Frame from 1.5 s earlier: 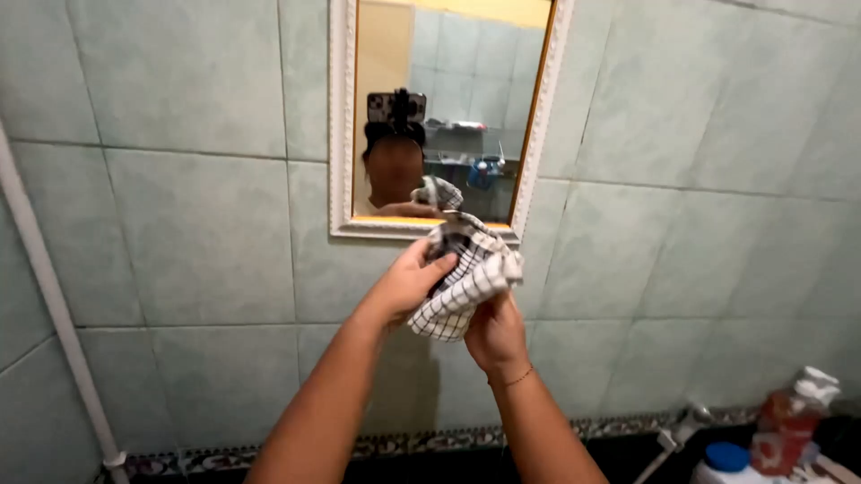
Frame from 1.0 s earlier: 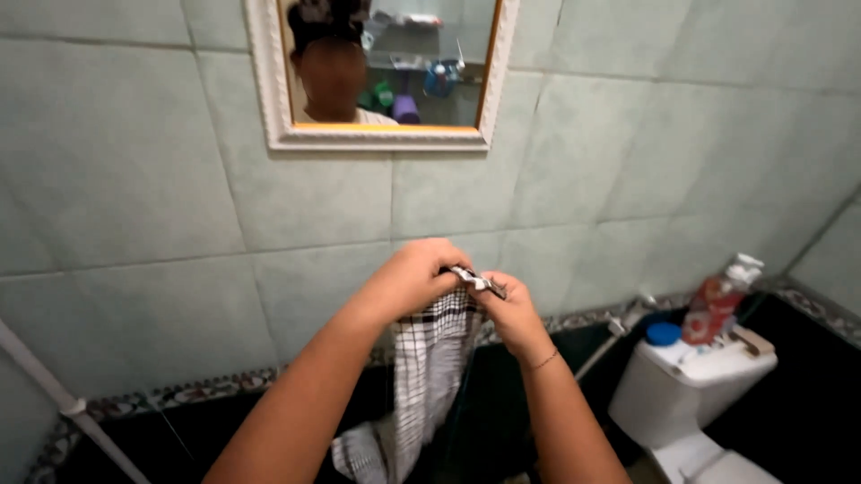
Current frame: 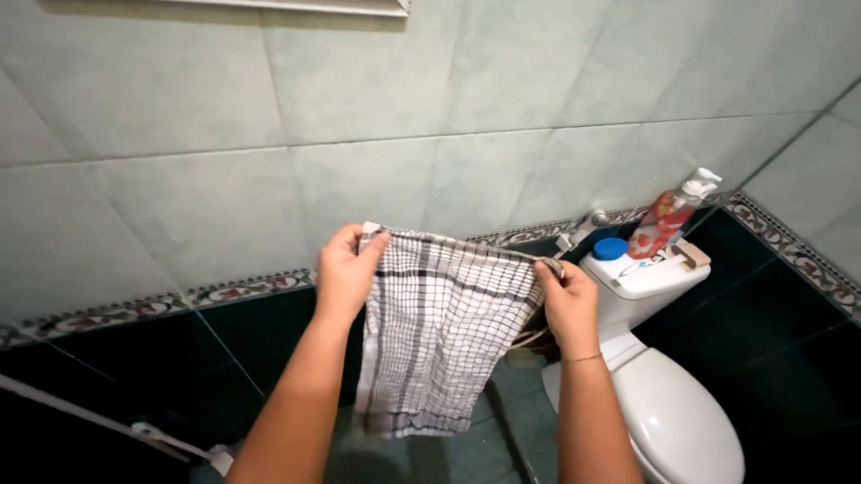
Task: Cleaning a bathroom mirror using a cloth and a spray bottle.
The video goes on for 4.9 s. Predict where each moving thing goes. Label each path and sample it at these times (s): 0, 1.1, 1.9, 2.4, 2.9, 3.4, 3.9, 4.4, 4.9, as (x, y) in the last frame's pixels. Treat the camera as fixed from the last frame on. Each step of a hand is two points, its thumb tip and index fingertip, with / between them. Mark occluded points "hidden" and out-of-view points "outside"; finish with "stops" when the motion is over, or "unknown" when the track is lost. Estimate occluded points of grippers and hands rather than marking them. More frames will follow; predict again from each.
black-and-white checkered cloth: (437, 329) (494, 318) (495, 337) (550, 376) (501, 316) (451, 291) (532, 349) (500, 326) (504, 320)
left hand: (384, 236)/(382, 237) (446, 251)/(438, 248) (493, 292)/(494, 282) (519, 285)/(504, 240) (566, 214)/(556, 212) (350, 186)/(336, 193) (520, 292)/(520, 278) (498, 274)/(498, 268) (499, 267)/(489, 269)
right hand: (538, 266)/(537, 269) (570, 258)/(572, 261) (550, 311)/(558, 278) (565, 303)/(558, 289) (476, 381)/(469, 357) (586, 353)/(580, 341) (574, 269)/(598, 220) (554, 275)/(539, 267) (560, 274)/(561, 285)

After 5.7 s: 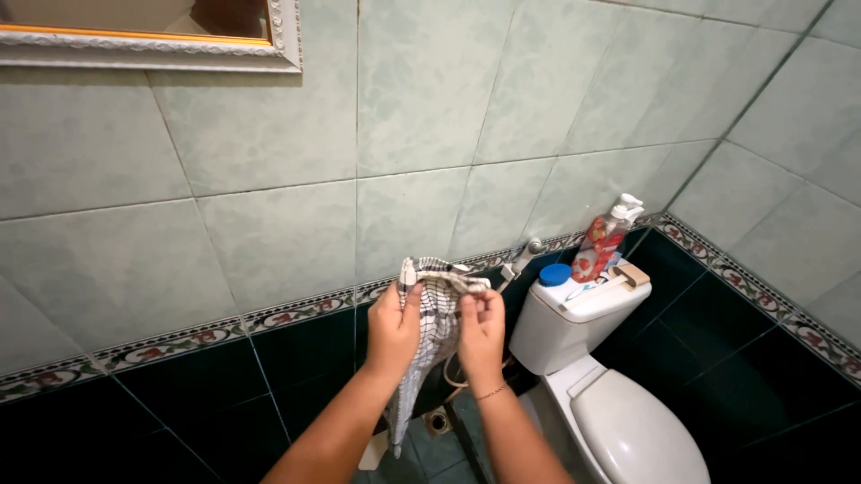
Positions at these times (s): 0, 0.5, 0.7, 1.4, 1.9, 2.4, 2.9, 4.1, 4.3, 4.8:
black-and-white checkered cloth: (435, 329) (430, 349) (429, 348) (417, 341) (419, 339) (419, 349) (410, 347) (448, 387) (442, 380) (433, 352)
left hand: (419, 286)/(417, 286) (409, 272)/(401, 280) (415, 277)/(412, 279) (426, 289)/(415, 287) (428, 291)/(415, 291) (432, 302)/(421, 300) (427, 297)/(420, 290) (437, 315)/(433, 310) (423, 332)/(419, 331) (403, 328)/(388, 327)
right hand: (469, 297)/(470, 295) (480, 289)/(473, 311) (477, 293)/(474, 306) (461, 299)/(477, 281) (464, 308)/(465, 301) (454, 344)/(442, 324) (464, 346)/(450, 327) (477, 311)/(489, 317) (503, 327)/(509, 333) (517, 301)/(509, 291)

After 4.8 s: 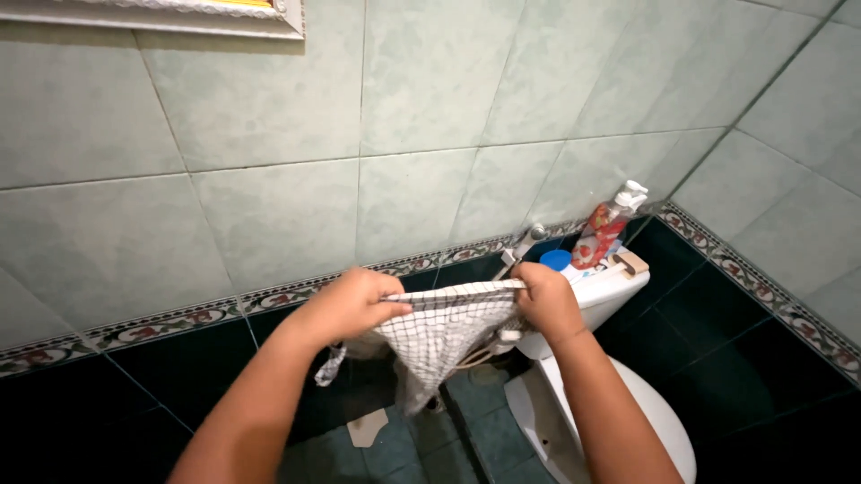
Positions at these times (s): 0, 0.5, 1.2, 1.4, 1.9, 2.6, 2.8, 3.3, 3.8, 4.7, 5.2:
black-and-white checkered cloth: (437, 333) (416, 347) (444, 323) (449, 313) (454, 329) (452, 341) (444, 345) (454, 361) (443, 370) (452, 335) (442, 333)
left hand: (409, 308)/(394, 307) (346, 311)/(336, 303) (333, 276)/(336, 267) (329, 257)/(325, 248) (303, 255)/(285, 243) (306, 249)/(306, 245) (310, 257)/(313, 254) (431, 302)/(423, 275) (450, 289)/(456, 282) (410, 262)/(417, 258) (436, 279)/(443, 270)
right hand: (522, 287)/(514, 276) (534, 309)/(532, 295) (614, 277)/(611, 265) (633, 270)/(627, 259) (651, 297)/(666, 277) (636, 309)/(637, 308) (628, 316)/(633, 315) (551, 325)/(551, 312) (483, 363)/(478, 330) (528, 289)/(530, 298) (482, 298)/(515, 260)

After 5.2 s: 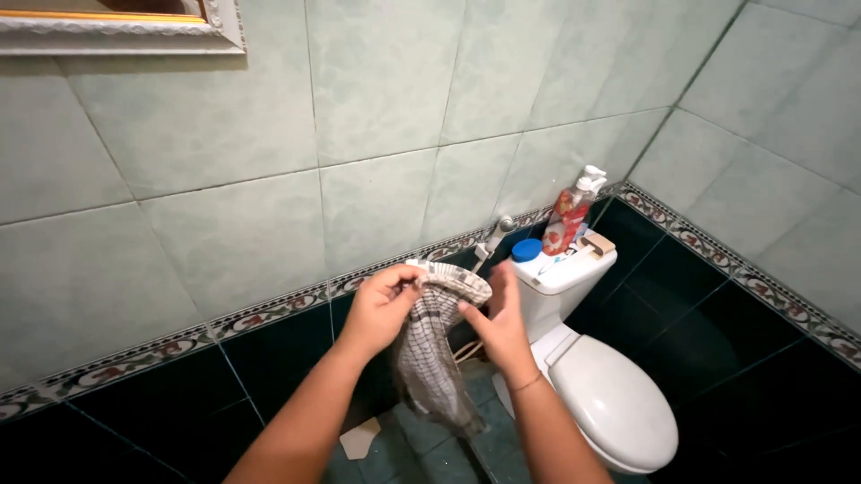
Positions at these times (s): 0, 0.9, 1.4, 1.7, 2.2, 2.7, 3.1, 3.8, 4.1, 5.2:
black-and-white checkered cloth: (433, 343) (440, 323) (410, 306) (428, 358) (419, 305) (428, 314) (431, 327) (452, 327) (468, 333) hidden
left hand: (421, 288)/(427, 278) (426, 291)/(428, 260) (397, 232)/(390, 211) (406, 295)/(433, 308) (407, 298)/(422, 286) (393, 275)/(407, 273) (399, 294)/(406, 255) (436, 331)/(448, 299) (428, 314)/(451, 321) unknown
right hand: (470, 301)/(498, 258) (503, 264)/(491, 252) (434, 332)/(424, 321) (458, 301)/(451, 291) (484, 307)/(477, 308) (455, 303)/(454, 282) (455, 315)/(454, 289) (477, 337)/(478, 306) (520, 314)/(508, 298) (540, 245)/(546, 237)

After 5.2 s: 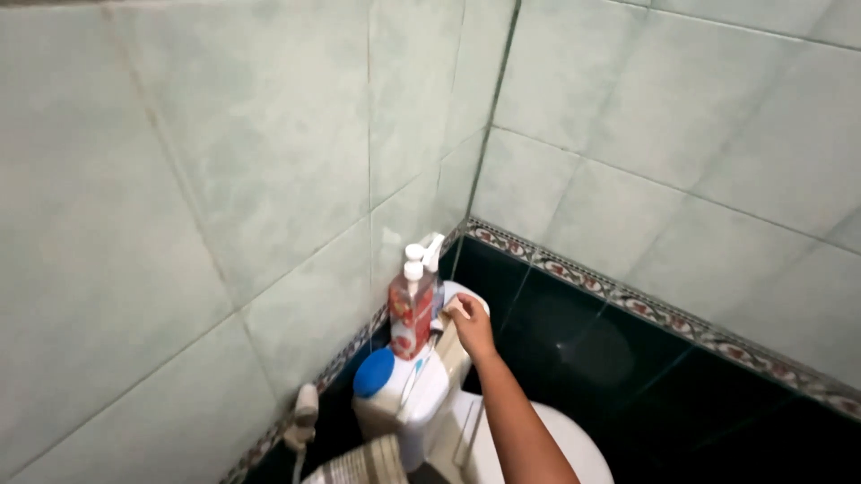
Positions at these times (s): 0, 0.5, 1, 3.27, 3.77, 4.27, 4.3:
spray bottle with white trigger: (435, 285) (461, 290) (504, 293) hidden hidden outside outside
right hand: (452, 308)/(457, 295) (453, 274)/(466, 263) (508, 286)/(525, 265) unknown

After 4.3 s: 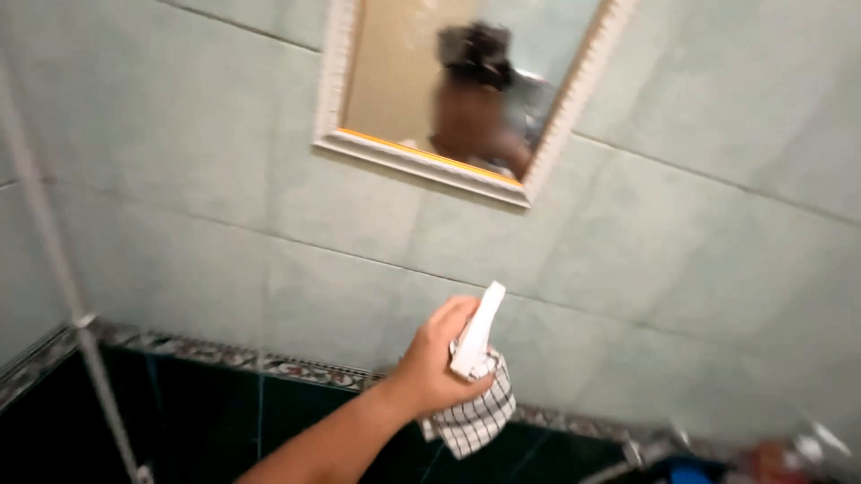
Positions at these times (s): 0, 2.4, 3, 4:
black-and-white checkered cloth: (474, 414) outside (576, 473) (508, 142)
spray bottle with white trigger: (468, 363) (736, 483) (736, 483) hidden
left hand: (494, 375)/(487, 309) outside (555, 478)/(563, 456) (512, 223)/(557, 185)
right hand: outside/(687, 465) outside (602, 481)/(596, 460) (641, 129)/(661, 89)

